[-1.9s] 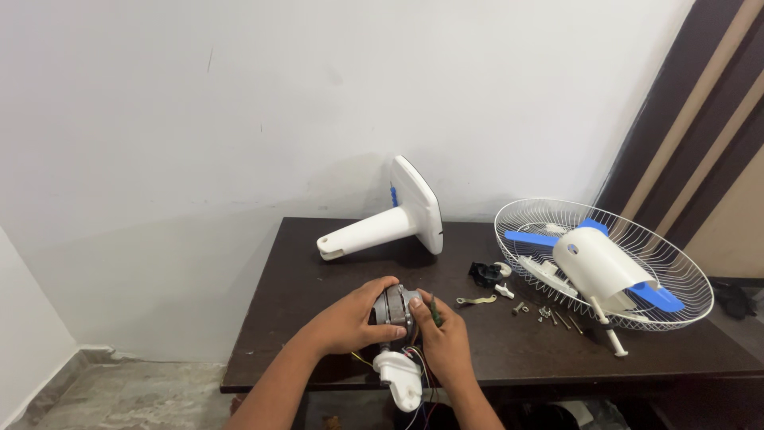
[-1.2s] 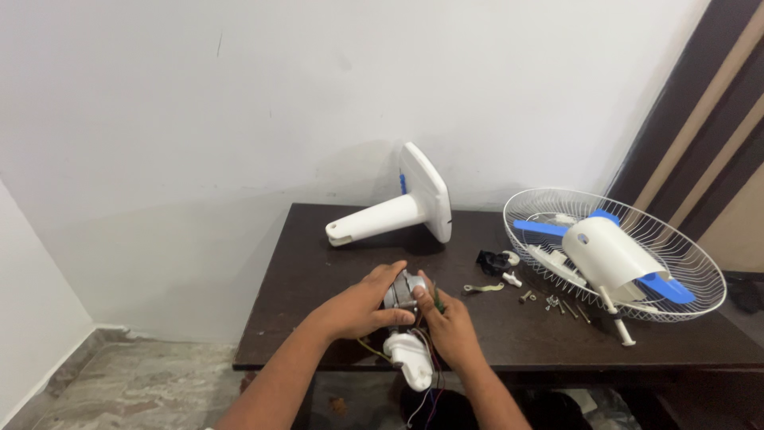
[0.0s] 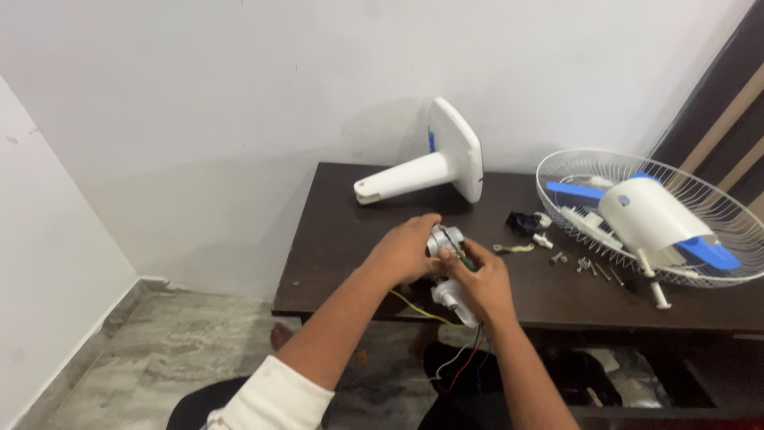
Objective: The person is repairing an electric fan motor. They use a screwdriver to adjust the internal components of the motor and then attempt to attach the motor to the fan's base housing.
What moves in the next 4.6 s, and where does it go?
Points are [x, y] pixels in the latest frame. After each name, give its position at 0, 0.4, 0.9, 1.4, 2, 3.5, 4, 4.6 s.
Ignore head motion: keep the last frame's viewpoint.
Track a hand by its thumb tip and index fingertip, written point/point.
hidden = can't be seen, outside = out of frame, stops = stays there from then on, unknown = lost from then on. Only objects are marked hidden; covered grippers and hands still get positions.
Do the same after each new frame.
metal fan motor with white bracket and wires: [444, 247] [441, 244] [441, 246] [443, 246] [447, 239] [453, 236] [445, 232] [437, 235]
green screwdriver: [466, 258] [462, 254] [470, 249] [471, 251] hidden [503, 233] [508, 241] [499, 245]
left hand: [442, 267]/[435, 215] [429, 269]/[437, 212] [420, 240]/[429, 226] [423, 237]/[431, 231] [421, 215]/[432, 244] [439, 227]/[443, 249] [429, 221]/[439, 237] [422, 215]/[433, 225]
right hand: [443, 250]/[452, 242] [441, 248]/[449, 243] [447, 245]/[450, 246] [439, 253]/[449, 250] [476, 235]/[457, 248] [481, 233]/[465, 228] [486, 232]/[464, 231] [478, 237]/[455, 238]

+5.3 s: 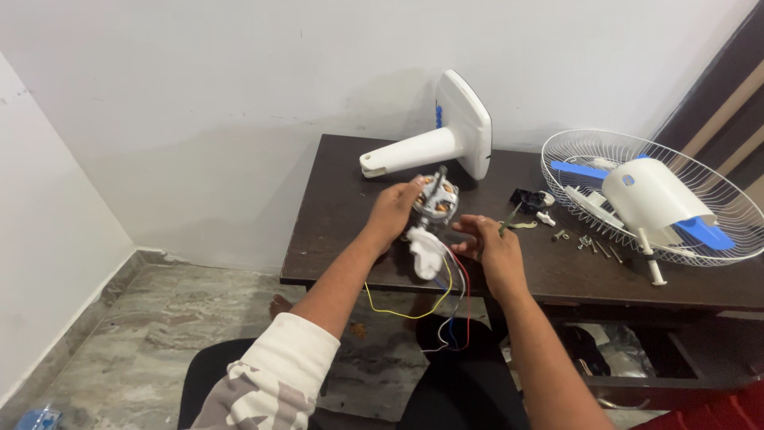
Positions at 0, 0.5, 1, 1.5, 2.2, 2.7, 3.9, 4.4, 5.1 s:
metal fan motor with white bracket and wires: [436, 201] [348, 166] [369, 181] [383, 177] [449, 155] [457, 160] [493, 164] stops
white fan base with dark bottom plate: [458, 134] [458, 134] [459, 138] [533, 69] [637, 219] [567, 261] [415, 209] [418, 206] [415, 194]
green screwdriver: [504, 227] [507, 136] [479, 141] [572, 99] [602, 228] [630, 347] [458, 275] [414, 257] [400, 288]
left hand: [419, 180]/[428, 194] [321, 173]/[353, 164] [339, 173]/[367, 173] [352, 169]/[379, 175] [455, 147]/[417, 151] [451, 173]/[421, 155] [358, 165]/[386, 191] [329, 178]/[351, 189] [388, 225]/[369, 188]
right hand: [484, 220]/[463, 221] [479, 144]/[523, 130] [465, 145]/[504, 128] [557, 76]/[565, 100] [690, 269]/[687, 247] [602, 306]/[622, 280] [464, 289]/[441, 275] [410, 271]/[425, 267] [395, 292]/[396, 274]

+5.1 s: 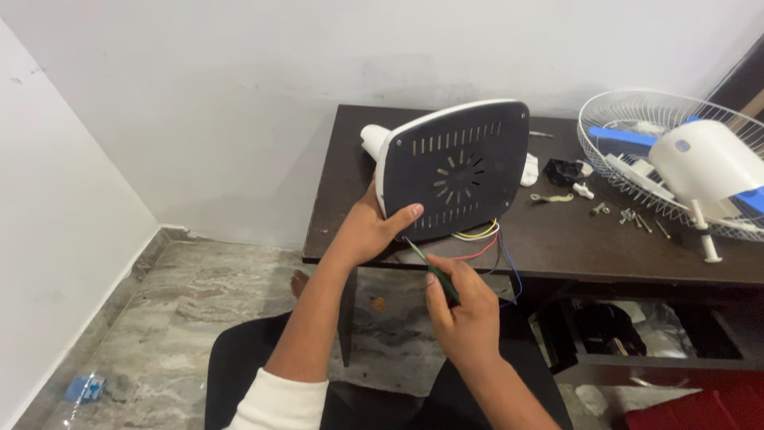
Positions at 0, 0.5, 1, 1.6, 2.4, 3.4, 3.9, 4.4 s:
green screwdriver: [434, 272] [432, 270] [431, 273] [434, 264] [432, 261] [426, 261] [421, 257] [418, 258]
left hand: [420, 205]/[398, 166] [418, 214]/[408, 215] stops
right hand: [430, 277]/[430, 257] [429, 277]/[431, 260] [427, 283]/[428, 263] [430, 269]/[433, 264] [434, 268]/[432, 264] [435, 261]/[431, 269] [422, 271]/[423, 265] [418, 270]/[422, 265]

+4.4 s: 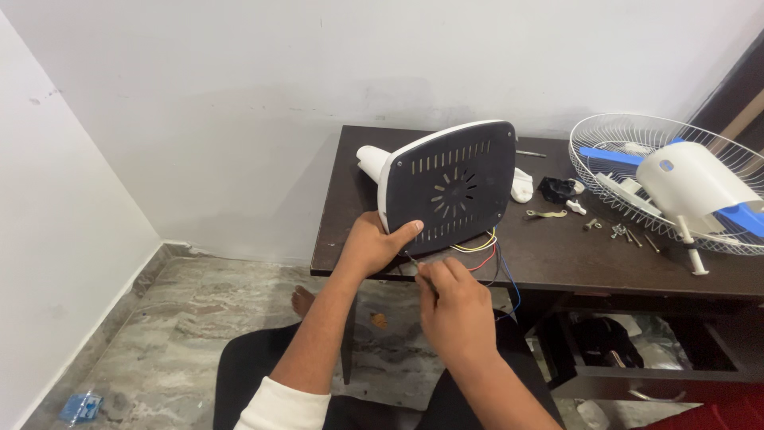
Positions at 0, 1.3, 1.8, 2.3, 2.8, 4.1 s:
green screwdriver: [419, 265] [435, 270] [425, 267] [430, 275] [427, 271] [440, 275]
right hand: [419, 276]/[423, 271] [432, 271]/[432, 270] [428, 268]/[438, 271] [420, 273]/[431, 278] [420, 272]/[436, 282] [433, 277]/[433, 267]

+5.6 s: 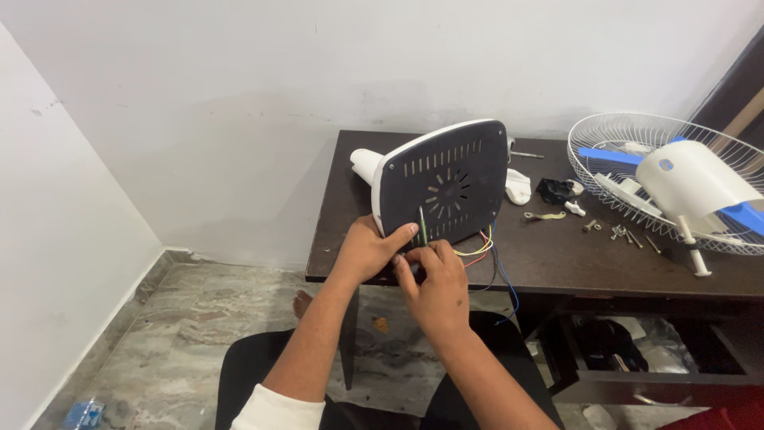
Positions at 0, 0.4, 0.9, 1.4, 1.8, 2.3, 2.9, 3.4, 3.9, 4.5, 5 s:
green screwdriver: [424, 233] [429, 228] [527, 214] [530, 245] [530, 245] [530, 245] [530, 245] [530, 245] [530, 245] [532, 257] [492, 287]
left hand: [411, 227]/[406, 228] [412, 228]/[407, 233] [415, 230]/[407, 229] [414, 228]/[406, 229] [412, 229]/[404, 228] [414, 229]/[404, 228] [414, 228]/[404, 228] [385, 202]/[370, 203] [420, 210]/[420, 207] [414, 213]/[411, 200] [441, 230]/[431, 224]
right hand: [397, 261]/[410, 262] [403, 262]/[412, 256] [508, 233]/[515, 239] [573, 237]/[572, 236] [634, 238]/[639, 244] [638, 229]/[637, 228] [614, 236]/[620, 236] [628, 231]/[632, 234] [626, 236]/[630, 238] [543, 268]/[552, 254] [498, 294]/[501, 282]

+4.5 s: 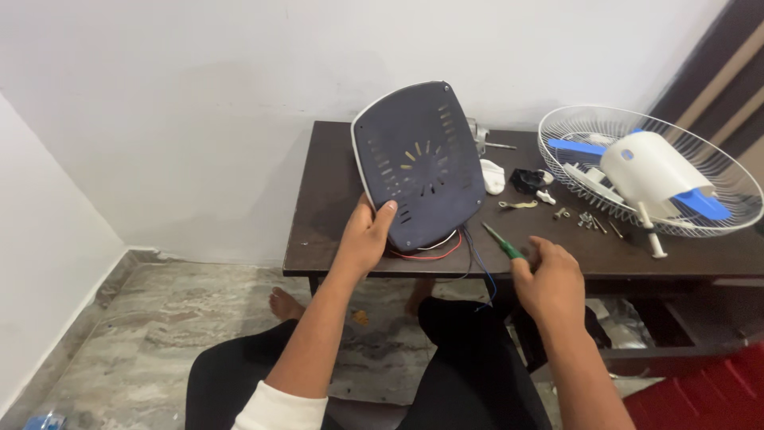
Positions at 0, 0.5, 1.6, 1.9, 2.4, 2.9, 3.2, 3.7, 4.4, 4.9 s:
green screwdriver: [507, 246] [470, 276] [456, 273] [446, 268] [443, 269] [438, 275] [438, 284] [443, 276] stops
left hand: [393, 204]/[390, 191] [420, 221]/[410, 214] stops
right hand: [518, 256]/[527, 243] [475, 282]/[479, 271] [444, 266]/[447, 272] [436, 267]/[441, 259] [438, 271]/[451, 272] [431, 275]/[440, 277] [424, 279]/[432, 266] [430, 277]/[439, 266] stops

